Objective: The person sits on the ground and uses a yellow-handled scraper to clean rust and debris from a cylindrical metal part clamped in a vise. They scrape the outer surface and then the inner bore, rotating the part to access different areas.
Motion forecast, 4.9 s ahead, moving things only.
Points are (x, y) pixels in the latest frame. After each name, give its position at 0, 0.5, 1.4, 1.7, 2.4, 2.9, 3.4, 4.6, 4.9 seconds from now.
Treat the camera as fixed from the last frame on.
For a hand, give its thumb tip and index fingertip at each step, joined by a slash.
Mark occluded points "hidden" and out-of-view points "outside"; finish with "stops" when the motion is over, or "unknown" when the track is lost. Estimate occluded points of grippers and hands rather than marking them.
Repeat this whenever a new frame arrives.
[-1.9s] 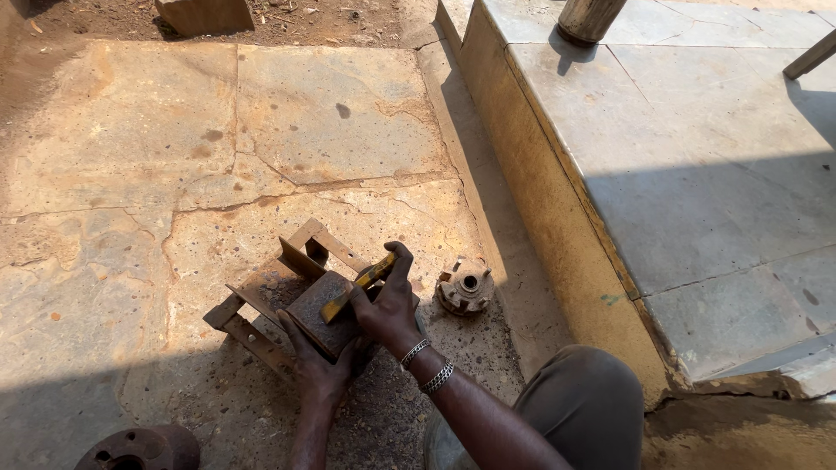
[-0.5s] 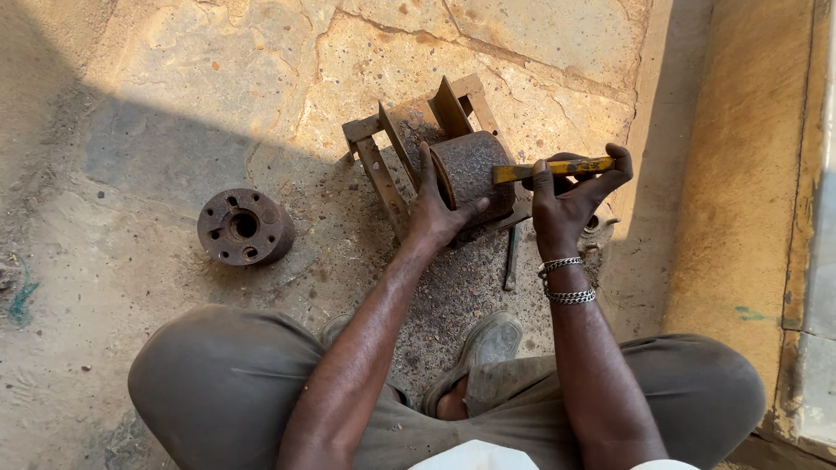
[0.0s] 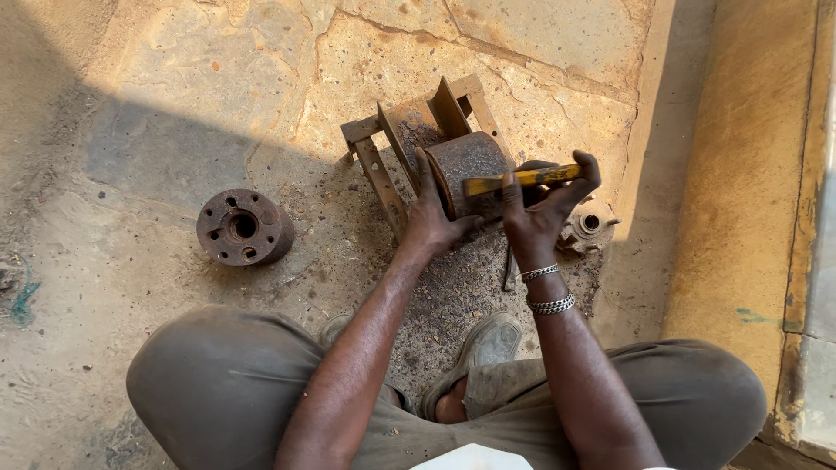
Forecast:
yellow metal scraper chisel: (522, 179) (537, 177) (515, 183) (528, 186) (504, 190) (538, 177) (538, 172) (517, 162) (500, 167)
left hand: (485, 220)/(411, 149) (479, 211)/(408, 142) (473, 208)/(409, 150) (471, 209)/(406, 149) (477, 208)/(408, 147) (480, 204)/(408, 137) (484, 202)/(410, 136) stops
right hand: (519, 168)/(585, 146) (524, 171)/(586, 156) (512, 173)/(576, 151) (519, 177)/(582, 159) (500, 178)/(564, 159) (515, 171)/(573, 159) (515, 167)/(570, 156) (496, 155)/(543, 142) (478, 158)/(518, 143)

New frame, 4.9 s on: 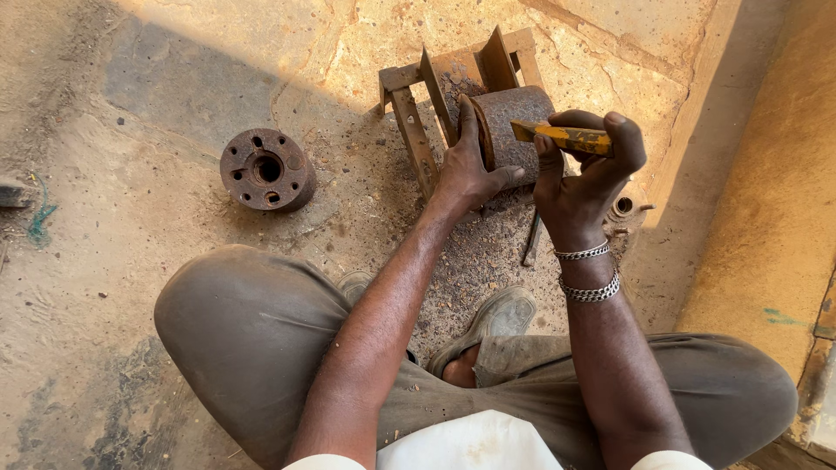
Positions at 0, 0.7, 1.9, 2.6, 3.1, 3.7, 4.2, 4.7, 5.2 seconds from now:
yellow metal scraper chisel: (562, 137) (568, 140) (542, 142) (545, 153) (607, 142) (535, 165) (550, 157) (602, 145) (556, 136)
large rusty cylinder with orange end face: (512, 134) (514, 137) (510, 135) (497, 138) (497, 148) (498, 139) (505, 130) (492, 137) (497, 135)
left hand: (527, 174)/(457, 95) (526, 174)/(455, 97) (523, 182)/(454, 103) (509, 179)/(440, 112) (504, 195)/(446, 129) (501, 182)/(445, 109) (500, 192)/(454, 108) (500, 179)/(438, 110) (505, 185)/(444, 107)
right hand: (535, 127)/(590, 111) (538, 127)/(594, 113) (530, 139)/(578, 109) (552, 140)/(623, 121) (579, 129)/(649, 122) (542, 156)/(610, 138) (541, 154)/(607, 142) (589, 135)/(660, 130) (555, 128)/(624, 113)

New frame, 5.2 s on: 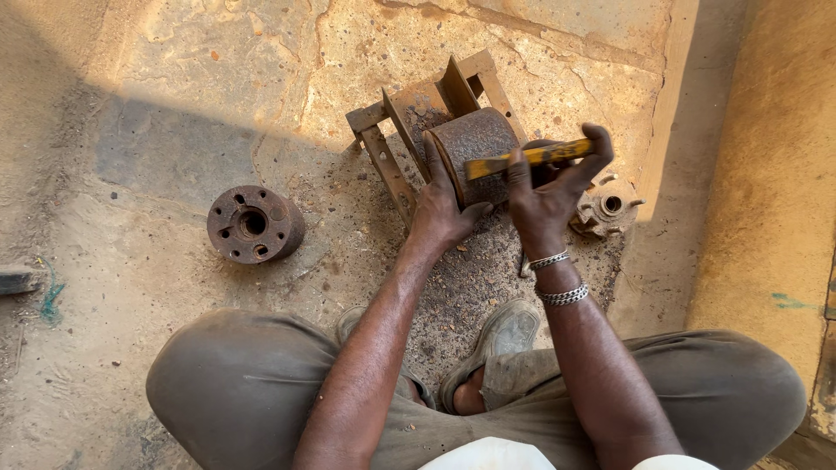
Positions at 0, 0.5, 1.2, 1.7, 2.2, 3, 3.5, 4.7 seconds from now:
yellow metal scraper chisel: (530, 157) (568, 145) (554, 165) (505, 184) (510, 184) (525, 163) (575, 157) (530, 177)
left hand: (491, 204)/(417, 136) (493, 209)/(422, 138) (481, 208)/(408, 141) (476, 209)/(413, 137) (482, 208)/(417, 136) (488, 213)/(430, 141) (485, 215)/(439, 145) (465, 206)/(431, 172)
right hand: (530, 147)/(595, 129) (548, 140)/(619, 127) (539, 156)/(610, 146) (499, 172)/(563, 147) (501, 177)/(563, 158) (515, 155)/(583, 131) (552, 148)/(619, 136) (505, 166)/(509, 156)

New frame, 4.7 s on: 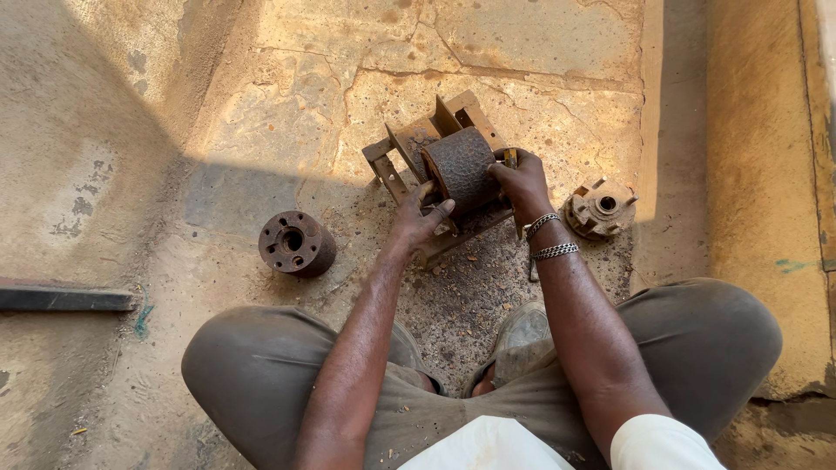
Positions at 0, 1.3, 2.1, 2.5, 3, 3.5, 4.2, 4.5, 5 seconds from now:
yellow metal scraper chisel: (511, 176) (433, 209) (472, 220) (494, 169) (542, 173) (529, 188) (526, 182) (529, 167) (506, 152)
large rusty cylinder with orange end face: (462, 170) (453, 187) (459, 178) (451, 182) (465, 178) (469, 174) (477, 198) (473, 190) (480, 187)
left hand: (456, 205)/(430, 183) (413, 197)/(424, 212) (420, 189)/(433, 210) (392, 172)/(410, 164) (397, 176)/(437, 161) (416, 160)/(418, 154) (468, 180)/(443, 162) (444, 178)/(434, 167) (451, 193)/(439, 178)
right hand: (487, 168)/(492, 161) (425, 218)/(427, 206) (441, 223)/(446, 211) (463, 171)/(468, 176) (509, 151)/(508, 159) (520, 153)/(524, 170) (509, 176)/(514, 179) (539, 148)/(551, 118) (507, 147)/(518, 140)

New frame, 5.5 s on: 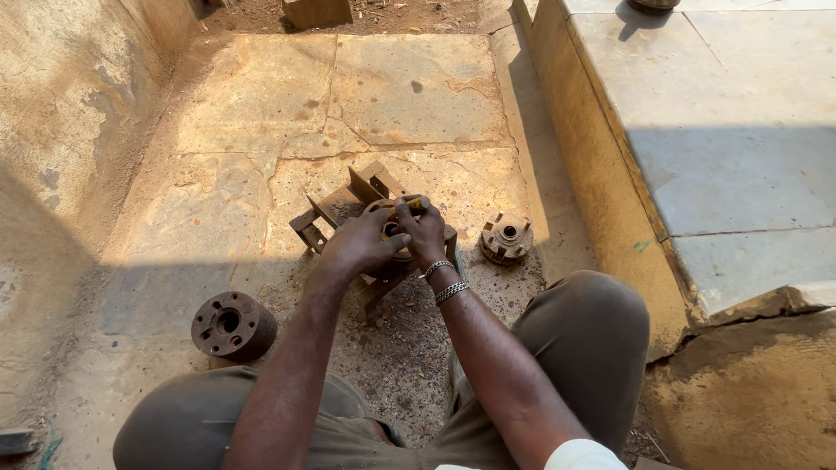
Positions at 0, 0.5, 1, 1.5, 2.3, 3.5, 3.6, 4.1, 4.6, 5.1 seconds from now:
yellow metal scraper chisel: (408, 208) (404, 194) (409, 185) (408, 198) (408, 204) (403, 209) (409, 202) (406, 203) (426, 199) (442, 229)
left hand: (410, 241)/(391, 217) (365, 277)/(358, 241) (360, 295)/(373, 240) (368, 301)/(374, 247) (372, 299)/(378, 246) (372, 298)/(378, 246) (369, 301)/(377, 244) (366, 302)/(376, 247) (382, 295)/(398, 262) (379, 304)/(384, 248)
right hand: (400, 201)/(400, 207) (393, 199)/(400, 189) (393, 192)/(408, 176) (395, 203)/(408, 189) (393, 210)/(402, 197) (394, 211)/(403, 199) (395, 208)/(405, 196) (392, 208)/(401, 198) (419, 200)/(426, 187) (428, 232)/(436, 221)

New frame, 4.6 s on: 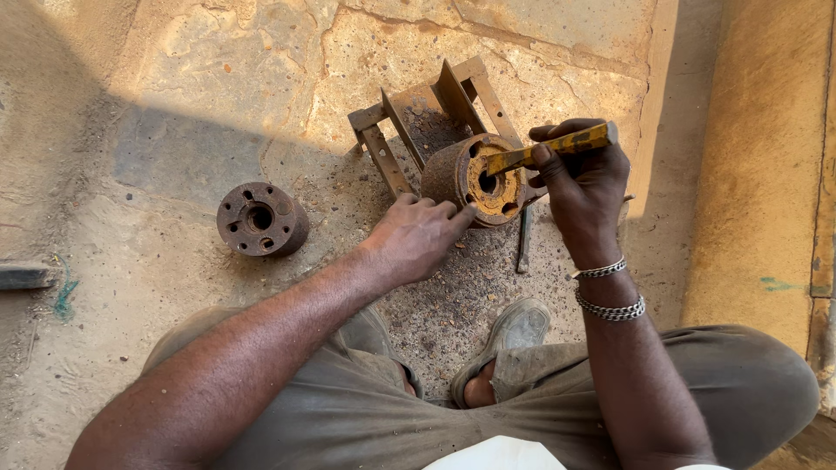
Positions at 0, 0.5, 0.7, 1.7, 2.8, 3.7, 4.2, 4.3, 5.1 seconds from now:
yellow metal scraper chisel: (549, 149) (549, 193) (532, 201) (565, 194) (575, 170) (590, 161) (584, 161) (581, 160) (582, 148)
left hand: (439, 246)/(468, 208) (432, 254)/(455, 185) (429, 253)/(456, 187) (430, 252)/(455, 179) stops
right hand: (538, 147)/(554, 130) (527, 191)/(545, 178) (525, 200)/(541, 187) (544, 191)/(559, 180) (564, 162)/(574, 160) (572, 156)/(580, 153) (565, 154)/(575, 153) (569, 152)/(579, 149) (570, 145)/(581, 140)

